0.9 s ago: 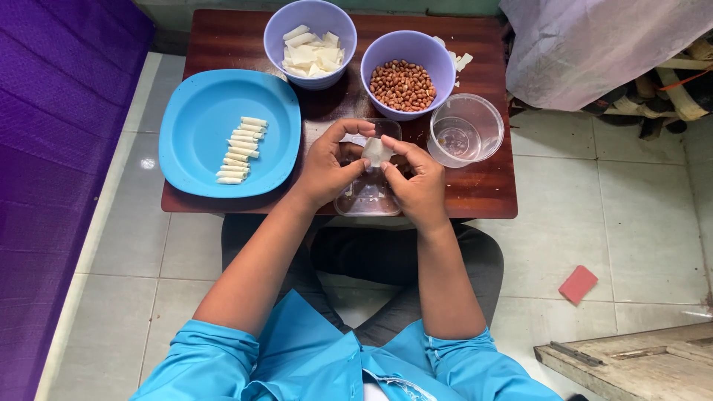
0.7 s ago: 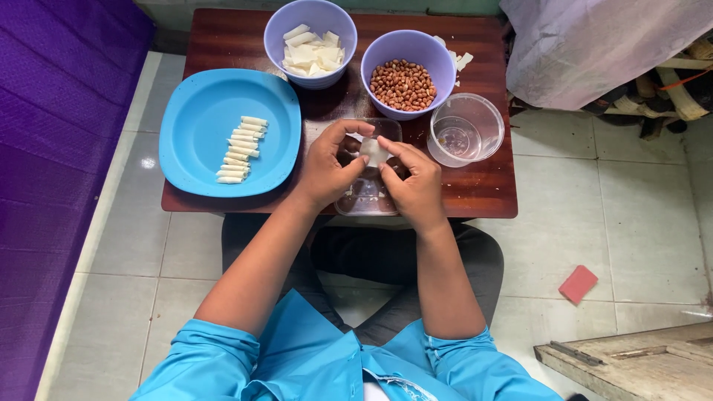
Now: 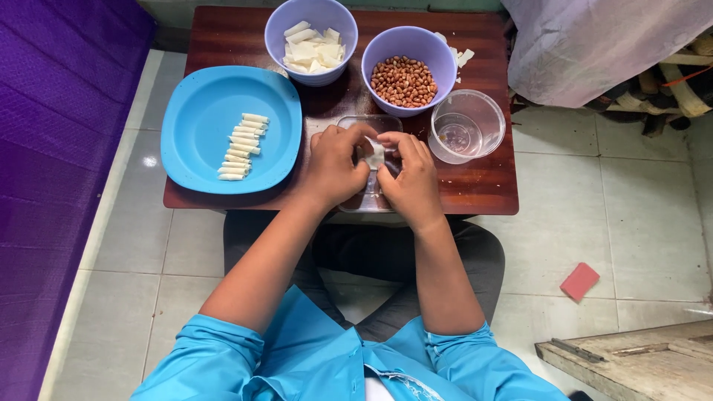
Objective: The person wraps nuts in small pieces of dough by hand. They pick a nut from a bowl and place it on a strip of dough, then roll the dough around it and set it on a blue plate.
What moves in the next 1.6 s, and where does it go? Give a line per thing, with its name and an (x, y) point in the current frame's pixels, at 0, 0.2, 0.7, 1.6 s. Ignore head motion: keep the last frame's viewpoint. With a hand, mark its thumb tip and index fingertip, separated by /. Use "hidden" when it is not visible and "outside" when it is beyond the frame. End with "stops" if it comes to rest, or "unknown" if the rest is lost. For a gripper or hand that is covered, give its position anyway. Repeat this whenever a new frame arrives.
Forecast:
left hand: (362, 165)/(376, 139) (365, 165)/(378, 144) (395, 103)/(405, 98) (410, 96)/(410, 93)
right hand: (381, 169)/(378, 141) (387, 161)/(382, 148) (436, 111)/(435, 100) (433, 92)/(434, 89)

